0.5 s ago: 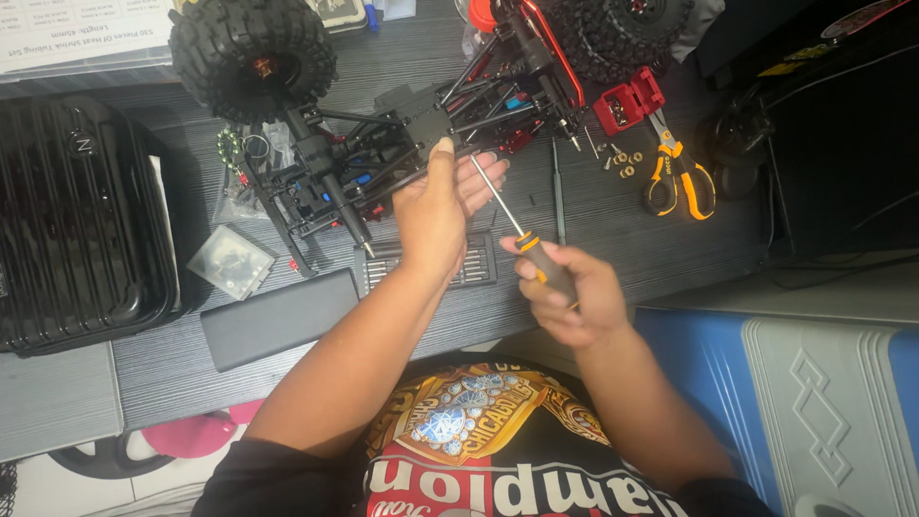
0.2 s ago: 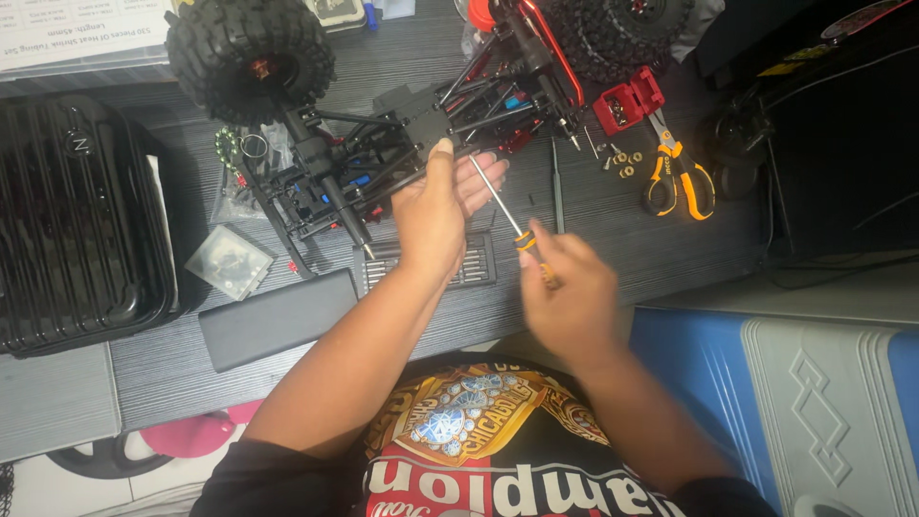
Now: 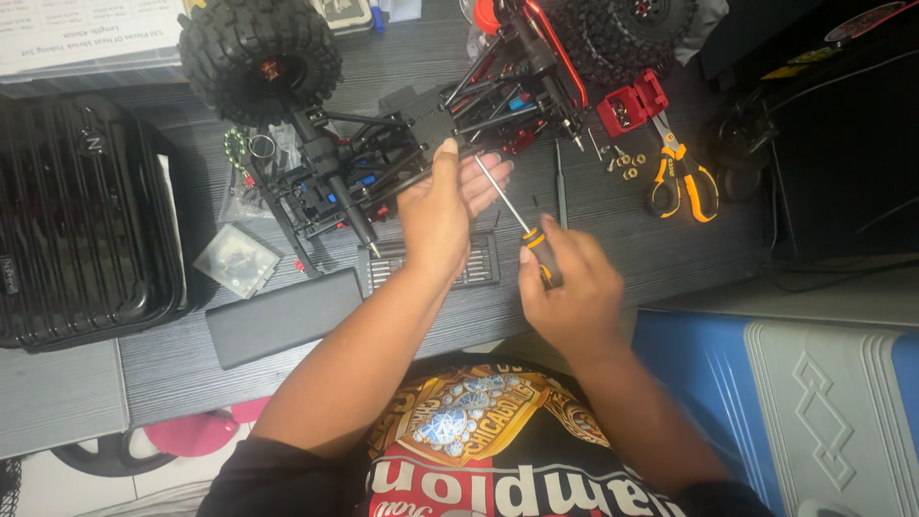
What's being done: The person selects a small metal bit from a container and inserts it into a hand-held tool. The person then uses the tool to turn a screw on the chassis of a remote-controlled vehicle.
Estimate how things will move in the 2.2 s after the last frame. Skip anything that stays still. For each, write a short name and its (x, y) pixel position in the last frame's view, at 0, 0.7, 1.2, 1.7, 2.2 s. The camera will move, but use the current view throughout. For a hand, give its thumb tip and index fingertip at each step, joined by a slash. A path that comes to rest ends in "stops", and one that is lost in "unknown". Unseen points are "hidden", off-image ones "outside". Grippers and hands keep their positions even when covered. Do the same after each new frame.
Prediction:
left hand: (449, 142)/(477, 155) (478, 158)/(485, 151) (441, 135)/(466, 144) (449, 137)/(472, 146) (449, 138)/(475, 149)
right hand: (527, 251)/(541, 216) (577, 253)/(540, 252) (583, 249)/(542, 256) (562, 257)/(556, 243) (565, 247)/(534, 246)

